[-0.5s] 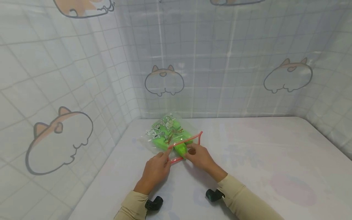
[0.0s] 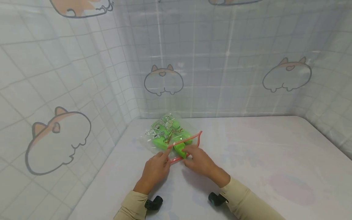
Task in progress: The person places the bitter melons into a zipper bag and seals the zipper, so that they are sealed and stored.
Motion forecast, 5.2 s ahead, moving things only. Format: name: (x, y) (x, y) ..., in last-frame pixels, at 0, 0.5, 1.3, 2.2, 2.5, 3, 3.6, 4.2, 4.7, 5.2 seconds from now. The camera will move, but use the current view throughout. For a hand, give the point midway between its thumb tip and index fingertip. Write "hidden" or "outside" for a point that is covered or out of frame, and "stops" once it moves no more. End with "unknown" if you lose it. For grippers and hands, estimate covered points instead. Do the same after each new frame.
right hand: (176, 157) (175, 162) (172, 164) (169, 161) (168, 161) (166, 162) (166, 161) (165, 160) (167, 160) (173, 159)

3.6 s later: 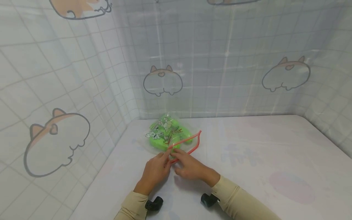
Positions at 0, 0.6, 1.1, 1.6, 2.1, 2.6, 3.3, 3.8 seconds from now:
left hand: (163, 157) (163, 157) (163, 158) (166, 161) (164, 165) (160, 169) stops
right hand: (165, 162) (165, 161) (167, 160) (172, 159) (174, 157) (172, 156) (168, 157) (168, 160)

